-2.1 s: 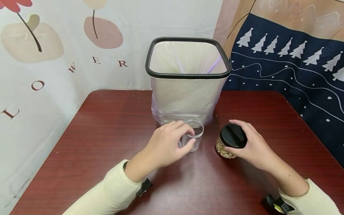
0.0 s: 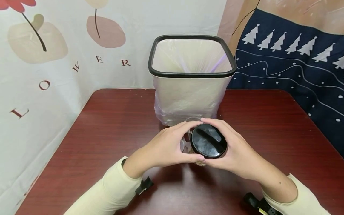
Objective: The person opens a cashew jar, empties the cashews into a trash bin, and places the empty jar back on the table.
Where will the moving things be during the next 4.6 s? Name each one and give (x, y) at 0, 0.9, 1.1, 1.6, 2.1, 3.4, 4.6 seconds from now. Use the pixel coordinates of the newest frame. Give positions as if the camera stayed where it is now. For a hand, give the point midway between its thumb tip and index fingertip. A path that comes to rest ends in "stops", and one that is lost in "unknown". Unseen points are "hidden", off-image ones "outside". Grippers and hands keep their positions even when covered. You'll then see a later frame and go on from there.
clear cashew jar: (204, 152) (204, 153) (204, 152) (203, 151) (204, 153) (206, 159) (204, 161)
black jar lid: (209, 141) (207, 137) (205, 135) (202, 132) (204, 135) (194, 149) (193, 151)
left hand: (198, 140) (196, 139) (194, 137) (191, 134) (193, 136) (200, 155) (201, 155)
right hand: (197, 141) (202, 137) (203, 136) (200, 139) (197, 143) (190, 158) (188, 158)

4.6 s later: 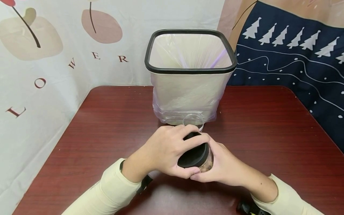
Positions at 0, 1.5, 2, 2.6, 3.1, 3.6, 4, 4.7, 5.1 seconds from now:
left hand: (200, 155) (202, 158) (200, 157) (200, 154) (200, 149) (200, 149) (201, 154) (199, 149) (200, 147)

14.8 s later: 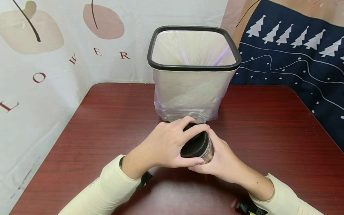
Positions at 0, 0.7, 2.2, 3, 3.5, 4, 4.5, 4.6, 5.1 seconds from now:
clear cashew jar: (206, 152) (206, 152) (207, 153) (206, 151) (205, 151) (204, 149) (200, 148) (199, 148) (196, 146)
black jar lid: (193, 140) (193, 140) (193, 142) (192, 140) (191, 139) (190, 137) (187, 134) (186, 133) (182, 126)
left hand: (201, 145) (202, 145) (202, 147) (201, 143) (200, 143) (198, 140) (195, 136) (194, 134) (187, 125)

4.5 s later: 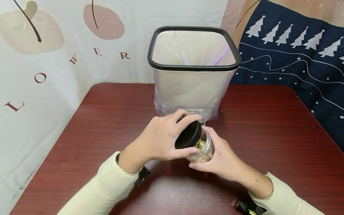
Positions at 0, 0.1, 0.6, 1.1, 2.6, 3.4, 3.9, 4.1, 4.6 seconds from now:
black jar lid: (188, 133) (187, 132) (182, 125) (179, 119) (161, 125) (156, 127) (154, 129) (153, 131) (152, 135)
left hand: (195, 135) (194, 133) (188, 124) (183, 115) (163, 122) (155, 125) (152, 129) (151, 132) (150, 133)

